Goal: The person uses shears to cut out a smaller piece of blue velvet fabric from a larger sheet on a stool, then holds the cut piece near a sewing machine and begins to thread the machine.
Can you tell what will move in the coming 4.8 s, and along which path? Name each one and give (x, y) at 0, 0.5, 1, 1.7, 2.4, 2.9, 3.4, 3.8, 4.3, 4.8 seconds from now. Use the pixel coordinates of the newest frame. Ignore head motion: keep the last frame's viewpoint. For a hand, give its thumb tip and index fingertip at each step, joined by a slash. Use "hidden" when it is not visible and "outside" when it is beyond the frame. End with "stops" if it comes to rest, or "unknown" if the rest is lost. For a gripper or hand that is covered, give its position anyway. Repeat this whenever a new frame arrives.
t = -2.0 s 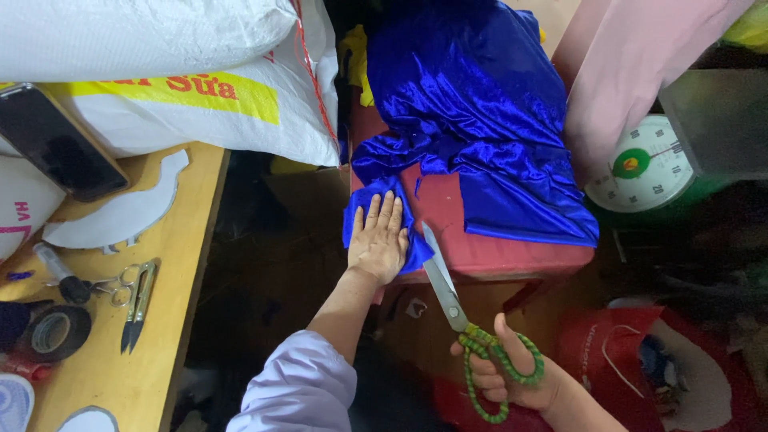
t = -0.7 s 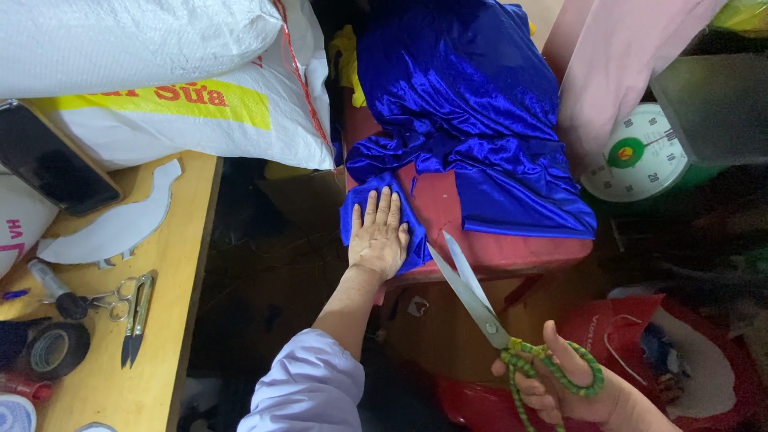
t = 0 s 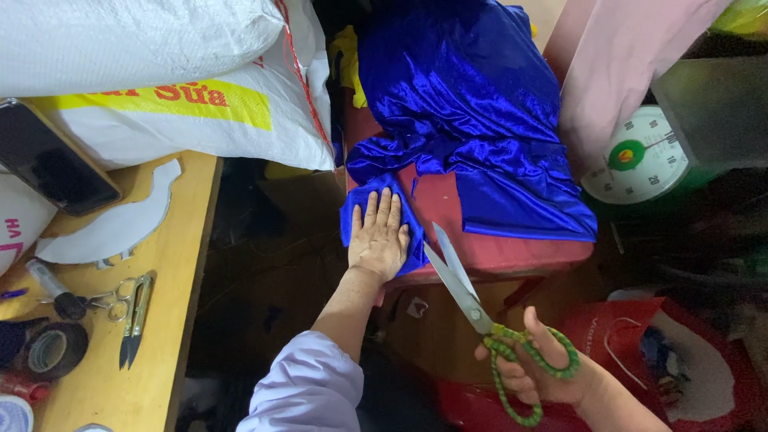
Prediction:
shears with green and yellow handles: (486, 326) (457, 295) (448, 289) (435, 268) (441, 248) (476, 247) (479, 194) (472, 195) (420, 299) (420, 299)
blue velvet piece with traced outline: (382, 226) (380, 226) (380, 227) (378, 228) (384, 231) (383, 232) (380, 230) (367, 238) (345, 347) outside
left hand: (405, 225)/(396, 195) (404, 227)/(395, 196) (404, 227)/(394, 196) (402, 229)/(393, 197) (402, 231)/(393, 198) (338, 212)/(340, 224) (347, 221)/(337, 223) (345, 235)/(319, 202) (318, 355)/(291, 272) outside
right hand: (530, 306)/(478, 358) (500, 271)/(446, 320) (477, 278)/(442, 317) (456, 253)/(425, 290) (461, 233)/(431, 267) (479, 273)/(493, 265) (511, 221)/(502, 198) (460, 220)/(463, 193) (338, 337)/(332, 347) outside

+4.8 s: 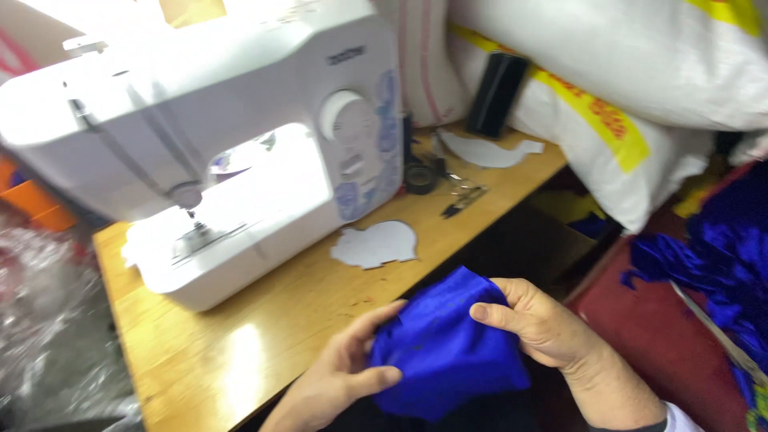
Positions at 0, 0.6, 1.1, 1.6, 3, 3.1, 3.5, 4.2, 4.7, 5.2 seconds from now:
shears with green and yellow handles: (734, 354) (734, 354) (734, 354) (734, 354) outside outside outside outside outside outside
large blue velvet sheet: (724, 246) (724, 246) (724, 246) (724, 246) (724, 246) (724, 246) outside outside outside outside
blue velvet piece with traced outline: (449, 346) (284, 341) (273, 337) (319, 278) hidden hidden hidden hidden hidden hidden
thin blue velvet scrap: (628, 280) (628, 280) (628, 280) (628, 280) (655, 362) (677, 329) (670, 338) stops
left hand: (401, 376)/(404, 305) (206, 345)/(223, 330) (190, 344)/(206, 306) (442, 378)/(450, 361) (622, 347)/(626, 356) (655, 326)/(648, 330) (611, 314)/(620, 311) (587, 245)/(575, 233) (534, 241)/(529, 231) (578, 278)/(578, 260)
right hand: (472, 310)/(457, 306) (308, 293)/(320, 281) (321, 296)/(313, 279) (592, 386)/(591, 380) outside outside outside outside outside outside

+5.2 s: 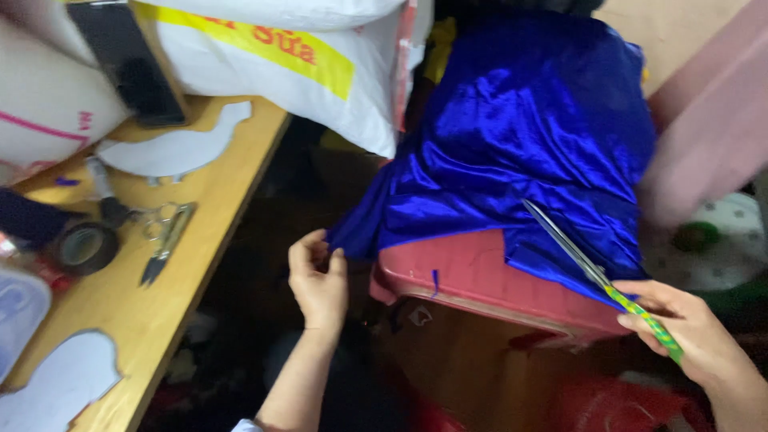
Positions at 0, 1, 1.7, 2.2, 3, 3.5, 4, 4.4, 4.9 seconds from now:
shears with green and yellow handles: (606, 286) (636, 293) (644, 290) (629, 292) (613, 255) (619, 261) (615, 271) (653, 300) (726, 359)
large blue velvet sheet: (528, 150) (526, 174) (522, 170) (518, 169) (520, 183) (517, 177) (509, 172) (511, 171) (522, 184)
left hand: (345, 252)/(334, 235) (491, 285)/(483, 276) (404, 173)/(398, 160) (479, 220)/(482, 219) (419, 311)/(417, 309) (453, 307)/(462, 260) (540, 288)/(519, 281) (533, 286)/(531, 285) (541, 318)/(544, 328)
right hand: (620, 322)/(613, 286) (646, 333)/(640, 294) (646, 333)/(639, 295) (636, 330)/(626, 297) (620, 286)/(614, 256) (625, 293)/(620, 260) (627, 305)/(618, 269) (660, 334)/(653, 293) (724, 389)/(717, 338)

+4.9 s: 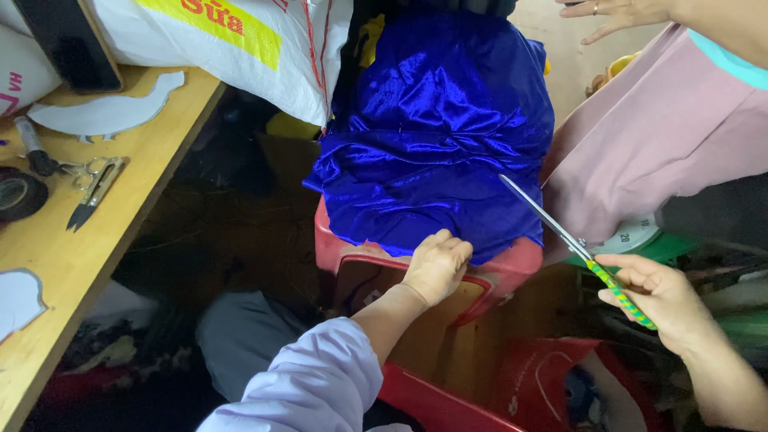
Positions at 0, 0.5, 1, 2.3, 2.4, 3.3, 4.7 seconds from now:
shears with green and yellow handles: (588, 259) (603, 287) (604, 300) (595, 314) (597, 314) (639, 318) (568, 278)
large blue velvet sheet: (438, 142) (438, 143) (437, 150) (434, 157) (434, 157) (435, 159) (434, 165)
left hand: (459, 257)/(460, 263) (471, 265)/(453, 273) (464, 275)/(448, 278) (466, 288)/(457, 282) (464, 290)/(459, 282) (471, 287)/(456, 293) (472, 306)/(467, 300)
right hand: (601, 298)/(596, 258) (596, 324)/(596, 288) (603, 335)/(594, 299) (599, 347)/(585, 317) (603, 349)/(590, 316) (658, 315)/(644, 319) (602, 297)/(568, 277)

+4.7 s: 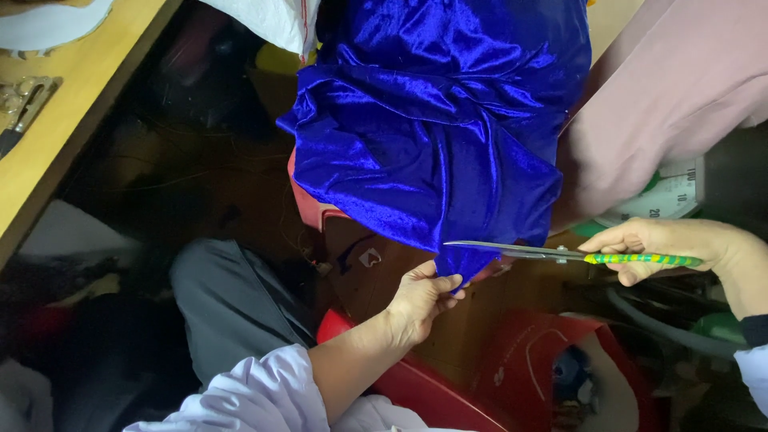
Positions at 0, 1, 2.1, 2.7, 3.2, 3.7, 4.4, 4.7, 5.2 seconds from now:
shears with green and yellow handles: (578, 256) (575, 256) (553, 239) (407, 143) (371, 114) hidden hidden hidden hidden
small triangular blue velvet piece: (461, 264) (453, 268) (450, 277) (328, 284) (145, 270) (2, 317) outside outside outside
left hand: (461, 279)/(455, 271) (459, 282)/(461, 265) (453, 296)/(457, 274) (328, 294)/(332, 274) (134, 294)/(141, 227) outside outside outside outside
right hand: (615, 281)/(579, 255) (607, 282)/(576, 269) (594, 269)/(563, 254) (449, 184)/(443, 143) (433, 130)/(420, 106) (42, 309)/(26, 273) outside outside outside

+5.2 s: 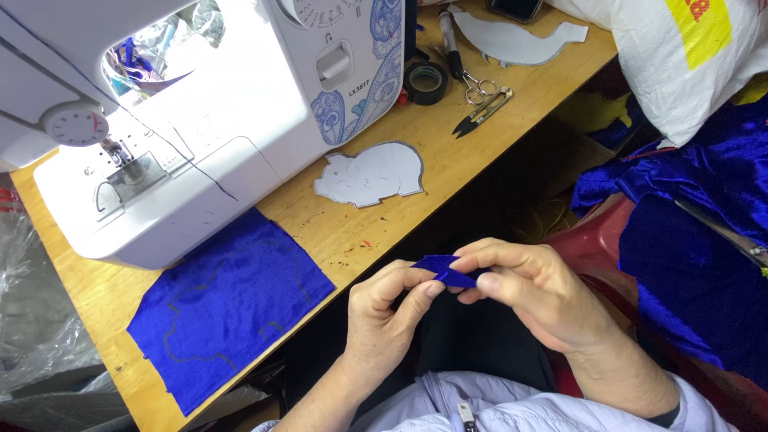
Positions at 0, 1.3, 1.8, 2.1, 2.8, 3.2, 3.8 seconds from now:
small triangular blue velvet piece: (446, 271) (441, 271) (437, 278) (443, 280) (411, 271) (267, 269) (120, 258)
left hand: (439, 283)/(441, 286) (432, 274)/(423, 282) (425, 273)/(408, 254) (420, 270)/(403, 251) (416, 287)/(377, 237) (254, 270)/(192, 221) (110, 260)/(108, 260)
right hand: (476, 287)/(455, 270) (460, 286)/(469, 277) (461, 276)/(463, 265) (485, 264)/(454, 253) (433, 279)/(451, 259) (308, 279)/(296, 282) (173, 181)/(166, 121)

